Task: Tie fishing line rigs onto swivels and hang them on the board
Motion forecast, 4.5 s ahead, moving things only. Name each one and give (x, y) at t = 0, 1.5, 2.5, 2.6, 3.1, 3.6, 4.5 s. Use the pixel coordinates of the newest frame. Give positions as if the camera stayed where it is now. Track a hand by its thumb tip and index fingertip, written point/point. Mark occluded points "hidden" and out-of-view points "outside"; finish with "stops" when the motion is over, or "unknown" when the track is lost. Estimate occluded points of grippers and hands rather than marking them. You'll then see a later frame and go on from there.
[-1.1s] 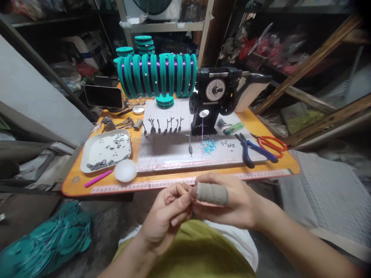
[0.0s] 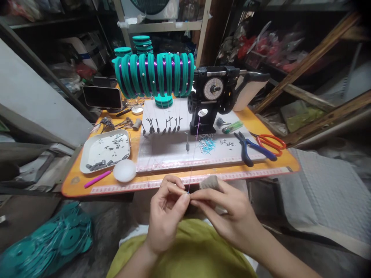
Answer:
fishing line rig with sinker: (188, 146) (179, 147) (179, 148) (189, 146) (189, 143) (185, 144) (182, 145)
small metal swivel: (189, 194) (192, 197) (180, 184) (181, 184) (184, 180) (188, 186) (191, 182)
left hand: (187, 193)/(186, 202) (190, 194)/(187, 206) (173, 186)/(179, 191) (176, 187)/(179, 193) (180, 174)/(180, 170) (188, 174)/(189, 178) (189, 184)/(192, 184)
right hand: (199, 201)/(190, 198) (209, 203)/(194, 202) (189, 189)/(181, 183) (189, 190)/(182, 186) (193, 182)/(189, 182) (195, 185)/(193, 188) (196, 180)/(194, 182)

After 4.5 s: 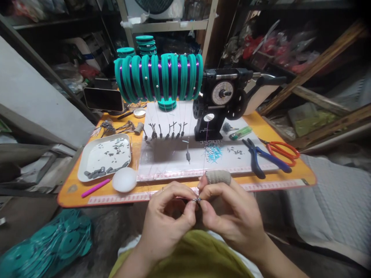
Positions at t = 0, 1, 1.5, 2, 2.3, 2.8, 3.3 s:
pink-handled hook tool: (96, 188) (96, 188) (96, 188) (96, 188) (96, 188) (95, 192) (94, 196)
fishing line rig with sinker: (188, 156) (193, 156) (192, 157) (192, 158) (193, 164) (184, 166) (188, 164)
small metal swivel: (198, 200) (194, 198) (194, 206) (194, 215) (179, 231) (162, 225) (170, 221)
left hand: (195, 201)/(198, 202) (174, 213)/(181, 203) (184, 215)/(198, 213) (189, 206)/(192, 210) (175, 218)/(176, 221) (106, 190)/(103, 186) (100, 188)/(99, 188)
right hand: (203, 198)/(201, 201) (200, 202)/(194, 197) (202, 212)/(190, 215) unknown

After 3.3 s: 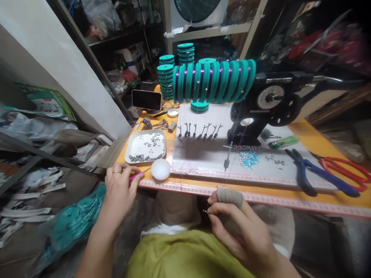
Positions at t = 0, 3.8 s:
fishing line rig with sinker: (227, 163) (239, 161)
left hand: (140, 172)/(138, 172) (208, 161)/(214, 196)
right hand: (216, 213)/(212, 216) (245, 201)/(213, 155)

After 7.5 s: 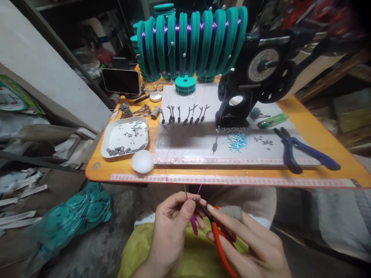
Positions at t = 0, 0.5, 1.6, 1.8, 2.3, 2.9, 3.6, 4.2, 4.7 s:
pink-handled hook tool: (192, 219) (192, 217) (191, 215) (195, 223) (196, 217) (196, 235) (204, 241) (190, 220) (199, 219)
red-handled scissors: (219, 236) hidden (345, 150) (345, 150) (345, 150) (345, 150) (345, 150) (341, 145) (340, 142)
blue and black pliers: (297, 150) (297, 150) (301, 191) (233, 225) (224, 224) (219, 224) (215, 227) (328, 138) (324, 145)
fishing line rig with sinker: (215, 147) (213, 144) (205, 143) (209, 144) (216, 145) (211, 147) (202, 145) (197, 136) (208, 141)
small metal swivel: (195, 200) (191, 197) (198, 199) (200, 199) (202, 198) (197, 202) (190, 208) (192, 201) (194, 197)
left hand: (194, 199)/(198, 200) (195, 198)/(195, 198) (193, 192)/(201, 199) (197, 195)/(206, 198) (199, 196)/(201, 197) (180, 187)/(186, 213) (171, 195)/(181, 219) (188, 197)/(185, 197) (210, 204)/(192, 193)

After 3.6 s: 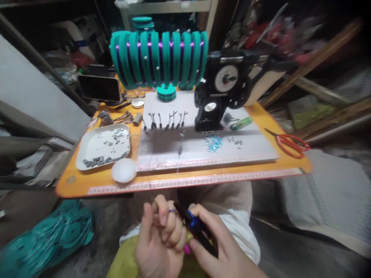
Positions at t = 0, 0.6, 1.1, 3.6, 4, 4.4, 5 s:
pink-handled hook tool: (183, 241) (173, 223) (181, 221) (174, 225) (168, 223) (162, 221) (171, 211)
red-handled scissors: (289, 144) (290, 140) (291, 139) (274, 131) stops
blue and black pliers: (196, 226) (282, 136) (279, 143) stops
fishing line rig with sinker: (180, 149) (176, 141) (187, 145) (184, 144) (184, 128) stops
small metal swivel: (172, 211) (175, 204) (177, 200) (179, 193) (186, 179) (194, 165) (195, 166)
left hand: (151, 201)/(163, 224) (170, 201)/(168, 201) (191, 204)/(175, 196) (178, 194)/(181, 190) (188, 205)/(184, 216) (182, 215)/(183, 212) (187, 200)/(188, 203)
right hand: (198, 237)/(191, 222) (271, 136)/(272, 134) (285, 136)/(286, 129) (276, 127)/(271, 126) (209, 152)/(198, 147) (202, 172)/(202, 166) (198, 169)/(198, 172)

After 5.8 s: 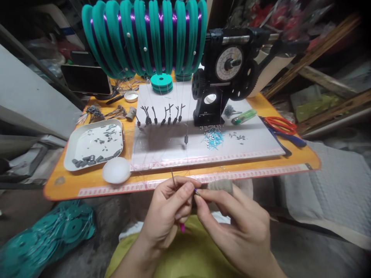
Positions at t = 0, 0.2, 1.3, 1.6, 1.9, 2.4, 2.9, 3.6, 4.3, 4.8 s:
pink-handled hook tool: (181, 218) (180, 219) hidden hidden (69, 184) (85, 176) stops
fishing line rig with sinker: (186, 139) (187, 139) (184, 126) hidden hidden hidden (185, 124) stops
fishing line rig with sinker: (180, 118) (180, 118) (180, 118) (180, 118) (179, 121) (170, 150) (182, 150) (178, 144) (178, 139) (181, 140)
small metal swivel: (197, 192) (196, 191) (194, 176) hidden hidden hidden hidden hidden hidden hidden
small blue swivel: hidden hidden hidden hidden hidden hidden hidden hidden (227, 145) (206, 199)
left hand: (195, 182)/(198, 186) (194, 184)/(198, 188) (160, 199)/(157, 191) unknown
right hand: (203, 197)/(198, 197) (204, 197)/(199, 198) (199, 177)/(197, 173) (183, 117)/(181, 103) (183, 109)/(181, 113) (169, 112)/(171, 128) (183, 220)/(177, 227) (224, 147)/(219, 144) (233, 148)/(228, 140) (217, 203)/(213, 192)

